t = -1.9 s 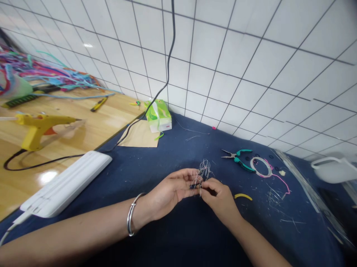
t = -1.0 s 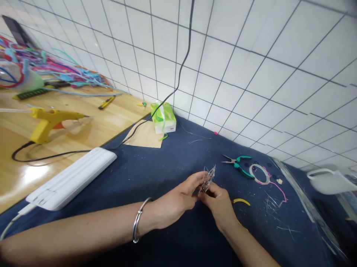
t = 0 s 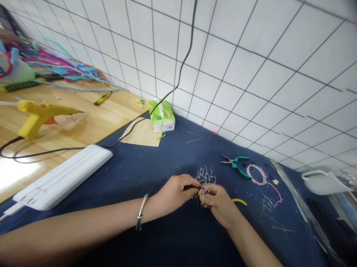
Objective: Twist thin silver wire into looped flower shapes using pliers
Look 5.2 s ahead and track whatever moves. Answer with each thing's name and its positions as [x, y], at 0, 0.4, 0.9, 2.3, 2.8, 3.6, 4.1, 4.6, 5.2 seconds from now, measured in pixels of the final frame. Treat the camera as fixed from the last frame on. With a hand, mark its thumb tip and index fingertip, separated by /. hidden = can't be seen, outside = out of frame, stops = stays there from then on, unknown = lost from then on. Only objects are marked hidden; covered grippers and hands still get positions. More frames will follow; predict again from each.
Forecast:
left hand: [196, 189]/[203, 190] [195, 191]/[197, 195] [197, 189]/[197, 190] [198, 189]/[198, 192] [200, 190]/[198, 191] stops
right hand: [201, 198]/[201, 195] [200, 198]/[200, 195] [202, 194]/[203, 191] [203, 190]/[203, 189] [203, 190]/[204, 190] [203, 190]/[201, 186] [201, 190]/[198, 187] [202, 191]/[201, 191] [203, 193]/[204, 193]

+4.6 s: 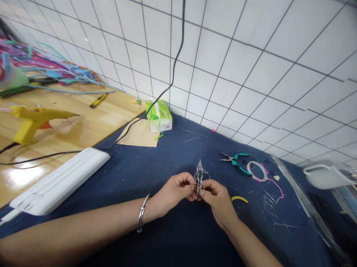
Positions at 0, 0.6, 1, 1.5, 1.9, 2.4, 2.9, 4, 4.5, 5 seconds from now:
looped silver wire flower: [200, 178] [200, 178] [206, 181] [208, 181] [206, 181] [201, 178] stops
left hand: [196, 187]/[196, 187] [199, 188]/[197, 188] [195, 189]/[199, 191] [197, 191]/[202, 195] [198, 193]/[201, 197] [196, 186]/[196, 187] [199, 187]/[197, 190] [196, 188]/[198, 191] [196, 186]/[199, 189] [196, 188]/[202, 188]

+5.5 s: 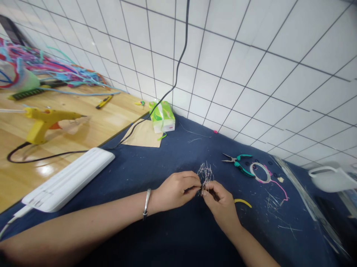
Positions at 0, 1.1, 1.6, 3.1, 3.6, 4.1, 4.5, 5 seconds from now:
looped silver wire flower: [205, 177] [201, 177] [203, 178] [203, 182] [205, 184] [204, 184] [207, 189] [205, 186]
small black elastic band: hidden hidden [203, 190] hidden hidden [203, 197] [206, 204] [206, 197]
left hand: [198, 188]/[203, 189] [193, 183]/[195, 185] [196, 188]/[197, 191] [196, 191]/[198, 193] [197, 192]/[200, 194] [196, 192]/[200, 193] [198, 197]/[200, 199] [197, 192]/[199, 195]
right hand: [205, 191]/[203, 193] [212, 191]/[212, 194] [204, 194]/[208, 188] [206, 195]/[203, 191] [209, 196]/[205, 200] [205, 202]/[206, 206] [207, 217]/[211, 219] [205, 206]/[204, 211]

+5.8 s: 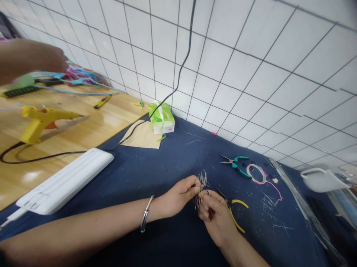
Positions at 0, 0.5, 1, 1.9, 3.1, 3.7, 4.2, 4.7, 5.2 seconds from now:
left hand: [199, 187]/[198, 193] [197, 186]/[200, 190] [201, 185]/[200, 190] [202, 189]/[201, 194] [200, 197]/[201, 193] [196, 194]/[199, 194] [190, 188]/[198, 189] stops
right hand: [204, 195]/[201, 196] [204, 193]/[200, 185] [205, 197]/[201, 187] [207, 196]/[203, 193] [211, 199]/[209, 202] [219, 197]/[219, 201] [207, 221]/[204, 223] [200, 237]/[199, 239] [197, 236]/[196, 238]

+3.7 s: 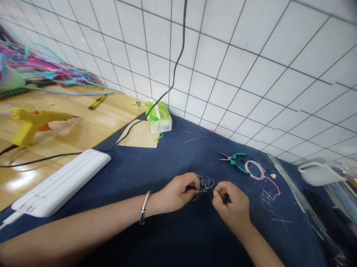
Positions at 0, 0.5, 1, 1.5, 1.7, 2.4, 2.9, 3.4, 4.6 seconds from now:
looped silver wire flower: [203, 185] [200, 178] [201, 180] [203, 181] [204, 182] [200, 177] [198, 176] stops
left hand: [194, 191]/[197, 192] [188, 186]/[195, 187] [188, 187]/[195, 188] [189, 188]/[196, 191] [190, 188]/[196, 190] [196, 182]/[195, 179] [195, 179]/[195, 174] [195, 178]/[195, 173] [190, 171]/[193, 167]
right hand: [217, 194]/[216, 197] [205, 217]/[202, 220] [198, 233]/[196, 236] [195, 233]/[194, 235] [206, 202]/[206, 206] [216, 186]/[215, 189] [212, 195]/[212, 198] [213, 195]/[210, 196] [206, 195]/[201, 192]

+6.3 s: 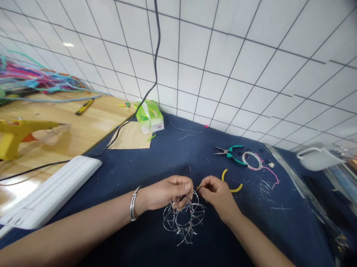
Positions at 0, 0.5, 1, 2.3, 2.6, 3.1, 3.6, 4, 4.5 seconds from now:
looped silver wire flower: [185, 215] [183, 221] [181, 220] [181, 227] [182, 227] [181, 195] [182, 191] [191, 186] [199, 179]
small black elastic band: [199, 188] [198, 190] [195, 198] [198, 188] [212, 179] [194, 197] [192, 196] [197, 192] [204, 187]
left hand: [192, 186]/[192, 196] [197, 194]/[196, 198] [192, 197]/[193, 200] [191, 201]/[195, 202] [194, 196]/[193, 199] [185, 171]/[185, 174] [184, 169]/[184, 173] [178, 166]/[181, 167] [188, 185]/[196, 185]
right hand: [201, 189]/[201, 190] [199, 191]/[200, 193] [195, 203]/[201, 204] [199, 190]/[191, 193] [207, 178]/[203, 180] [189, 199]/[185, 200] [187, 198]/[183, 194] [192, 190]/[190, 193] [199, 185]/[197, 188]

